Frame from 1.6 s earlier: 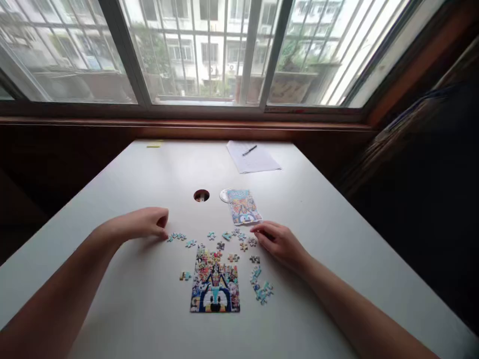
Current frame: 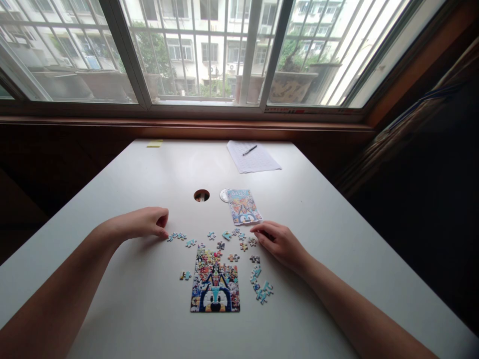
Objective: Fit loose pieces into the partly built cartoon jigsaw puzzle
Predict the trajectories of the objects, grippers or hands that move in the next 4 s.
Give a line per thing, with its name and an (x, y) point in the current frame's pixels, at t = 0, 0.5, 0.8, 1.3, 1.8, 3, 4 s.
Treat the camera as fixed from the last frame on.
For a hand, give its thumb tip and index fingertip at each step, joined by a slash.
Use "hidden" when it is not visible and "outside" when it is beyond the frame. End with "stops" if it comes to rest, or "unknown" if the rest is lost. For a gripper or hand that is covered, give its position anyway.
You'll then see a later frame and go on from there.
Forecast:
left hand: (166, 236)/(160, 229) (167, 235)/(161, 229) (167, 235)/(160, 229) (164, 236)/(160, 229) (168, 242)/(175, 234) stops

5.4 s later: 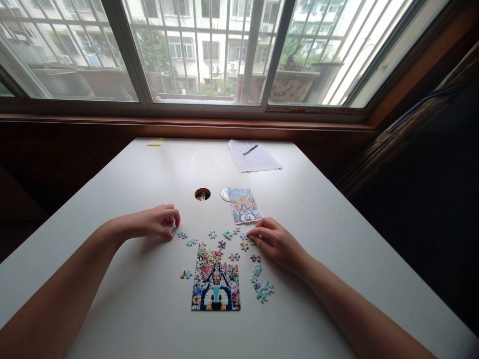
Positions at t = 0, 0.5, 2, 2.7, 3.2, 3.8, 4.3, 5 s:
right hand: (256, 237)/(248, 237) (256, 237)/(248, 237) (256, 236)/(248, 234) (255, 238)/(248, 237) (256, 238)/(249, 238) (256, 238)/(250, 239) (256, 238)/(251, 240) (259, 262)/(252, 260)

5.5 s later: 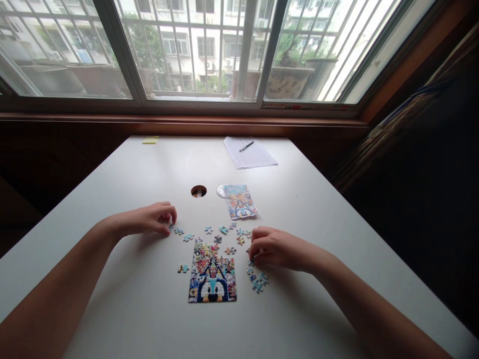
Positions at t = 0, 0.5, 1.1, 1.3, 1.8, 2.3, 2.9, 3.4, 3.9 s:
turquoise jigsaw piece: (251, 274) (251, 274) (251, 274) (253, 272) (253, 259) hidden hidden hidden hidden
turquoise jigsaw piece: (257, 286) (257, 286) (257, 286) (255, 284) (249, 272) stops
right hand: (257, 261)/(251, 262) (266, 280)/(261, 276) (263, 279)/(254, 273) (262, 282)/(251, 278) (255, 267)/(250, 262) (252, 257)/(253, 262) (252, 256)/(254, 261) (250, 256)/(250, 260) (250, 255)/(249, 259)

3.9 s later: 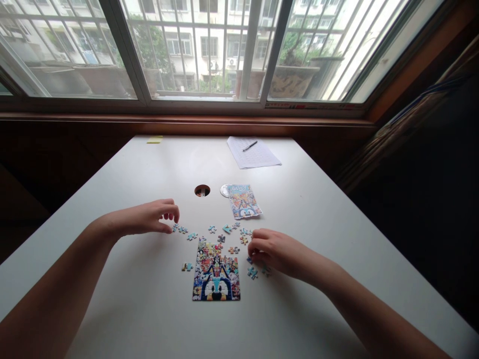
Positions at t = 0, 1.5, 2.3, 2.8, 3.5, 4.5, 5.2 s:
multicolored jigsaw piece: (187, 267) (194, 236) (203, 235) stops
left hand: (172, 231)/(174, 226) (194, 234)/(191, 239) (204, 231)/(207, 235) (203, 231)/(207, 235) (197, 230)/(202, 230) (190, 232)/(194, 229) (191, 232)/(193, 230)
right hand: (254, 255)/(252, 258) (255, 256)/(253, 258) (254, 260)/(250, 259) (253, 259)/(250, 260) (248, 260)/(244, 260) (239, 275)/(233, 267) (275, 209)/(270, 210)

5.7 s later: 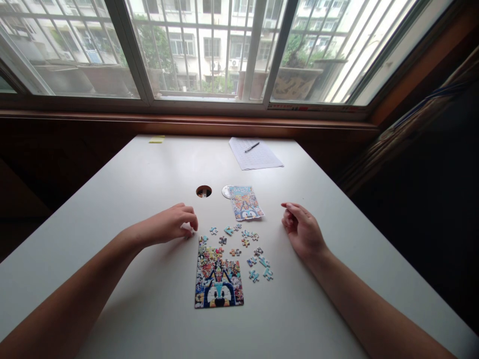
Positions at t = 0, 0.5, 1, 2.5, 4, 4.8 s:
left hand: (193, 233)/(194, 234) (199, 243)/(211, 241) (200, 238)/(204, 239) (198, 232)/(199, 234) stops

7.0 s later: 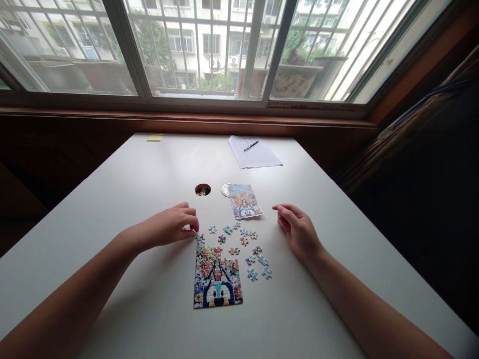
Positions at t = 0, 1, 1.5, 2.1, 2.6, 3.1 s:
left hand: (194, 233)/(196, 236) (198, 236)/(201, 238) (201, 227)/(197, 229) (203, 234)/(201, 234) (201, 234)/(199, 232) (185, 209)/(186, 210)
right hand: (279, 208)/(275, 209) (279, 208)/(274, 209) (279, 208)/(274, 209) (278, 208)/(274, 209) (279, 208)/(274, 209) (268, 216)/(263, 216)

